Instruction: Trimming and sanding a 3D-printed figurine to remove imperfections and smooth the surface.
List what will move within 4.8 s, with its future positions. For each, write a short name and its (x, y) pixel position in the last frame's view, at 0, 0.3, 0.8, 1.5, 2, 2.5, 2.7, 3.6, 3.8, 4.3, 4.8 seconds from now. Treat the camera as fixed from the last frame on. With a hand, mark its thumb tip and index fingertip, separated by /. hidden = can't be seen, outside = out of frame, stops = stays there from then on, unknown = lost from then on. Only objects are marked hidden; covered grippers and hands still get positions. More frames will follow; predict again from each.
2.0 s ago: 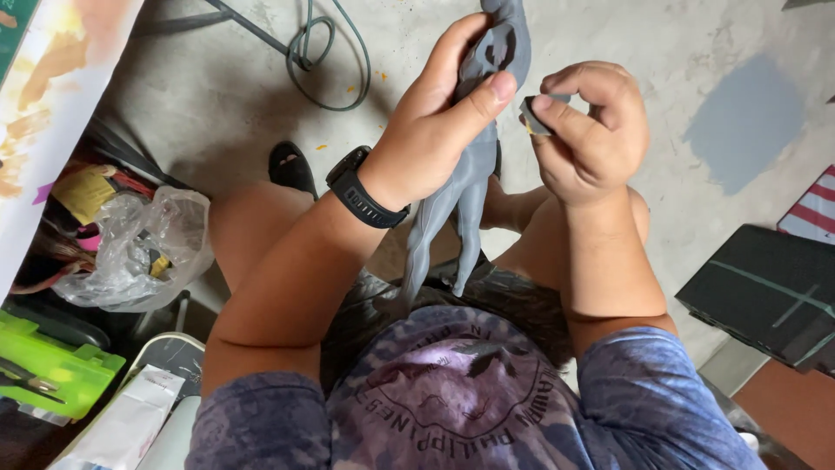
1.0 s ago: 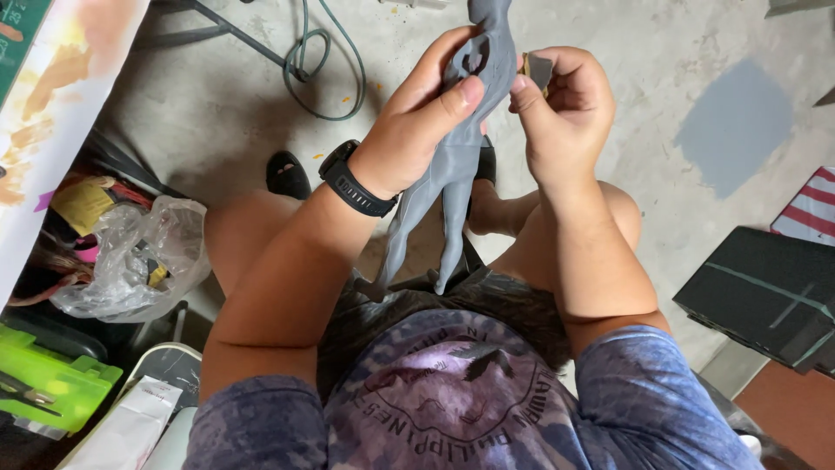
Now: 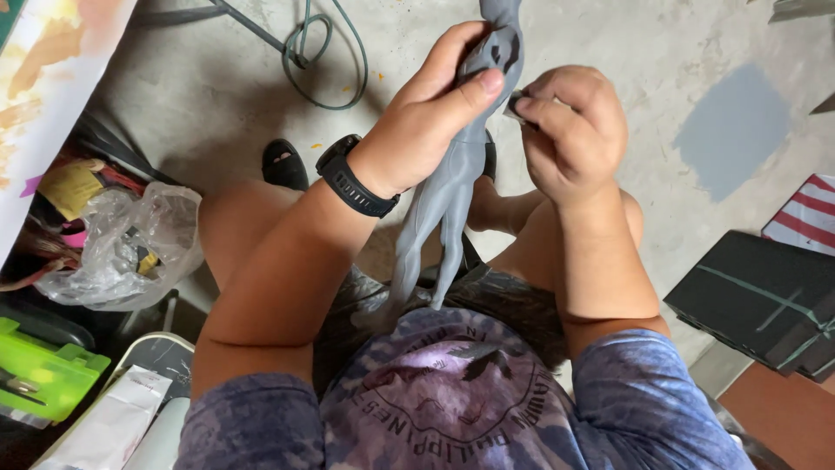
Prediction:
gray 3D-printed figurine: (463, 149) (463, 155) (462, 155) (461, 157) (464, 155) (461, 156) (461, 155) (460, 157) (461, 149) (453, 135) (464, 136)
small gray and yellow sandpaper piece: (518, 108) (512, 111) (509, 110) (503, 114) (506, 110) (503, 112) (503, 111) (500, 114) (534, 99) (574, 104) (546, 106)
left hand: (493, 76)/(501, 39) (499, 84)/(498, 39) (501, 88)/(496, 38) (496, 84)/(493, 35) (501, 85)/(499, 39) (498, 84)/(495, 41) (497, 84)/(494, 40) (494, 83)/(492, 38) (486, 70)/(491, 28) (452, 45)/(512, 61) (469, 47)/(502, 86)
right hand: (526, 104)/(523, 104) (523, 118)/(510, 114) (517, 116)/(503, 112) (514, 121)/(503, 114) (518, 116)/(503, 116) (516, 112)/(498, 112) (514, 115)/(499, 112) (510, 115)/(502, 112) (550, 99)/(538, 100) (568, 97)/(576, 97) (547, 101)/(547, 101)

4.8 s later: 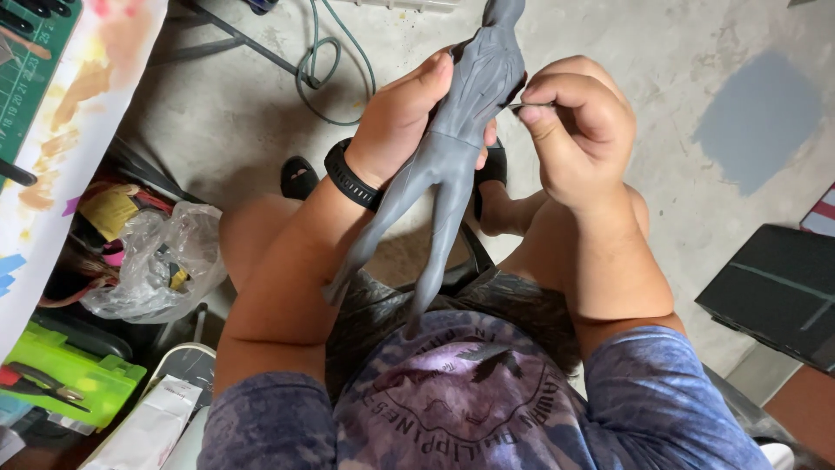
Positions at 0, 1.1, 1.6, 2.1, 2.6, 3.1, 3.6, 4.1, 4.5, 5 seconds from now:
small gray and yellow sandpaper piece: (530, 106) (496, 114) (503, 103) (491, 118) (484, 120) (506, 112) (502, 107) (521, 115) (504, 114) (496, 120)
left hand: (450, 56)/(487, 90) (458, 65)/(486, 50) stops
right hand: (530, 101)/(530, 100) (508, 123)/(497, 122) (509, 124)/(496, 123) (507, 128)/(491, 127) (503, 134)/(487, 127) (522, 134)/(509, 127) (514, 140)/(495, 130) (534, 140)/(520, 115) (512, 118)/(498, 119) (506, 123)/(494, 120)

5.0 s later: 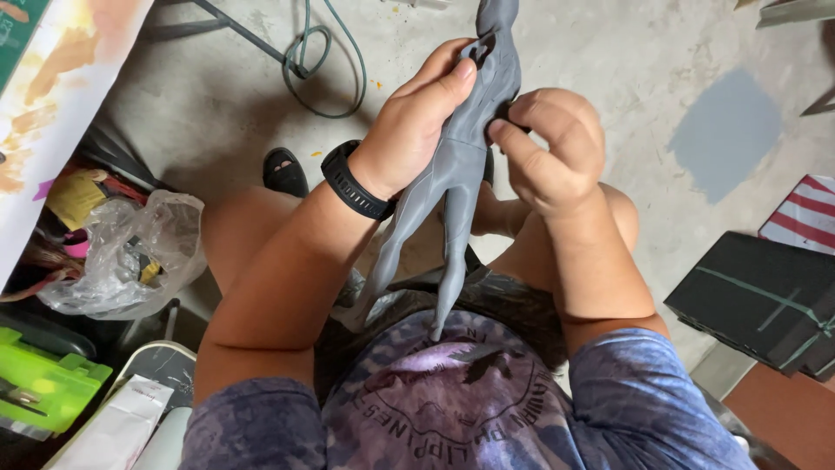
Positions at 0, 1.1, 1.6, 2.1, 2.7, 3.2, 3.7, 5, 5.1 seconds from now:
gray 3D-printed figurine: (462, 145) (460, 141) (460, 142) (458, 141) (461, 137) (460, 142) (475, 149) (491, 148) (489, 148)
small gray and yellow sandpaper piece: (505, 120) (507, 105) (501, 113) (502, 104) (566, 97) (552, 90) (539, 104) (562, 118) (561, 118)
left hand: (467, 65)/(493, 53) (464, 62)/(490, 47) (465, 63)/(489, 50) (464, 62)/(484, 47) (461, 49)/(509, 58) (462, 60)/(494, 51) (471, 74)/(497, 39) (488, 107)/(515, 54) (489, 106)/(514, 54)
right hand: (515, 124)/(502, 119) (517, 114)/(499, 115) (512, 118)/(498, 117) (519, 105)/(507, 104) (562, 97)/(567, 88) (553, 95)/(556, 79) (539, 102)/(548, 99) (561, 108)/(560, 107) (560, 106)/(560, 107)

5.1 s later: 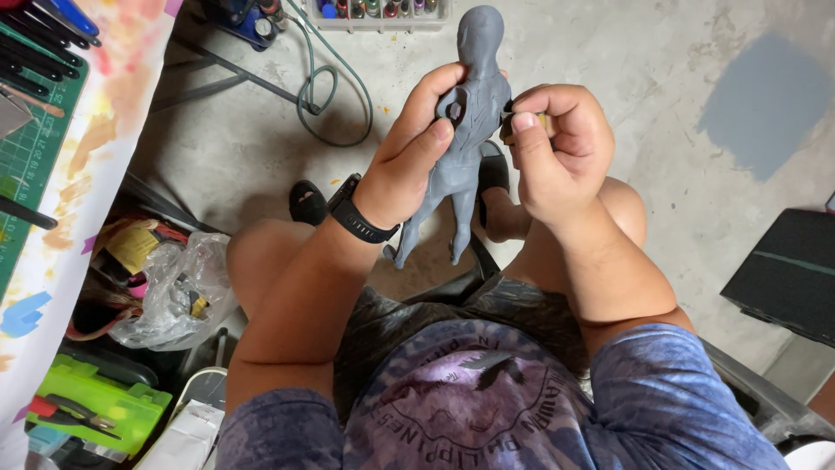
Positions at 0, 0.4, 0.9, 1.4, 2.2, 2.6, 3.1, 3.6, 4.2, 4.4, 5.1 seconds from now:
left hand: (445, 124)/(473, 72) (451, 128)/(474, 77) (449, 128)/(473, 78) (452, 128)/(471, 80) (452, 129)/(481, 87) (448, 125)/(475, 83) (447, 126)/(481, 85) (450, 133)/(485, 90) stops
right hand: (523, 112)/(525, 113) (525, 111)/(526, 110) (523, 114)/(521, 123) (520, 115)/(516, 123) (513, 113)/(520, 115) (520, 107)/(531, 106) (524, 102)/(534, 99) (532, 117)/(541, 117) (521, 121)/(528, 126) stops

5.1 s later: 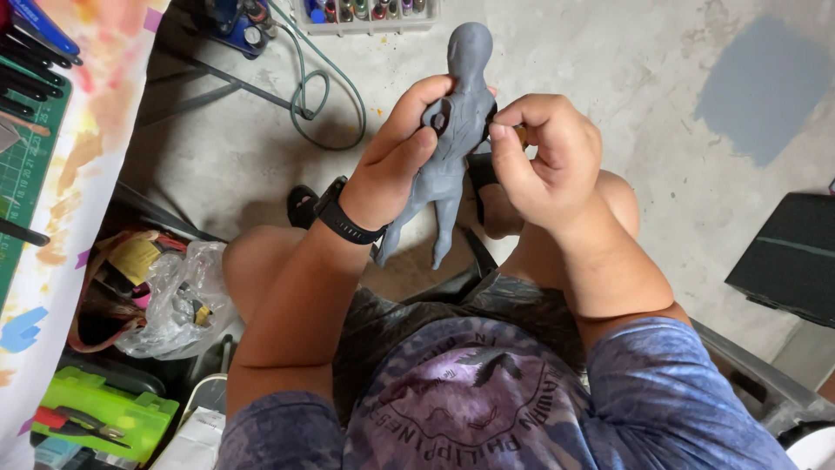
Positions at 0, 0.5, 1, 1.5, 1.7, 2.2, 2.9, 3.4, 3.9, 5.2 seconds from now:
small gray and yellow sandpaper piece: (509, 129) (519, 114) (524, 111) (499, 93) (484, 95) (494, 94) (500, 92) (519, 93) (501, 100) (496, 97)
left hand: (430, 135)/(468, 86) (444, 136)/(476, 93) (399, 89)/(441, 56) (412, 85)/(437, 50) (423, 89)/(437, 49) (445, 117)/(439, 62) (446, 119)/(444, 66) (434, 121)/(453, 67) (443, 125)/(453, 69) (438, 118)/(449, 68)
right hand: (505, 120)/(509, 126) (515, 109)/(524, 107) (523, 111)/(534, 105) (498, 93)/(513, 86) (483, 96)/(494, 94) (481, 89)/(496, 93) (485, 91)/(498, 99) (519, 92)/(533, 95) (489, 89)/(505, 100) (485, 89)/(498, 96)

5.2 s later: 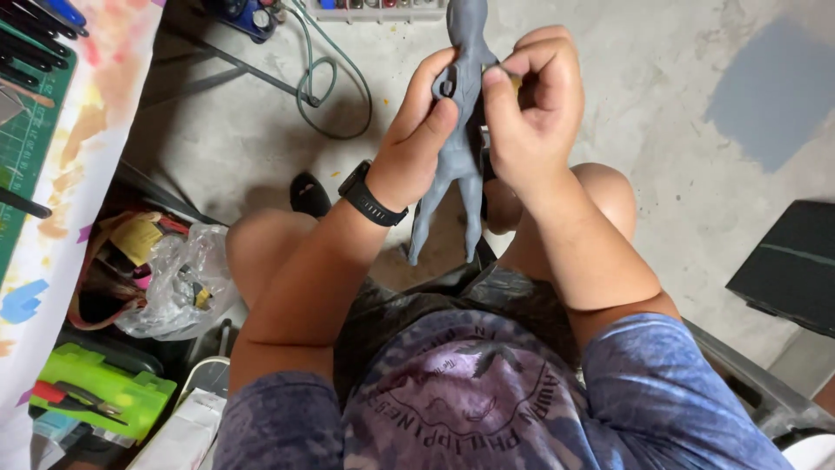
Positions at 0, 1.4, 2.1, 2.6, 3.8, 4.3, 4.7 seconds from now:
gray 3D-printed figurine: (457, 151) (449, 131) (450, 127) (453, 132) (444, 139) stops
small gray and yellow sandpaper piece: (506, 74) (506, 58) (460, 80) (471, 69) (471, 83) stops
left hand: (445, 96)/(459, 45) (418, 52)/(469, 54) (431, 56)/(443, 21) (429, 59)/(440, 26) (439, 58)/(427, 12) (446, 62)/(432, 17) (446, 63)/(429, 18)
right hand: (496, 66)/(509, 74) (506, 57)/(523, 58) (451, 77)/(468, 83) (464, 57)/(483, 61) (460, 86)/(477, 85) (464, 88)/(478, 93) (462, 85)/(479, 95)

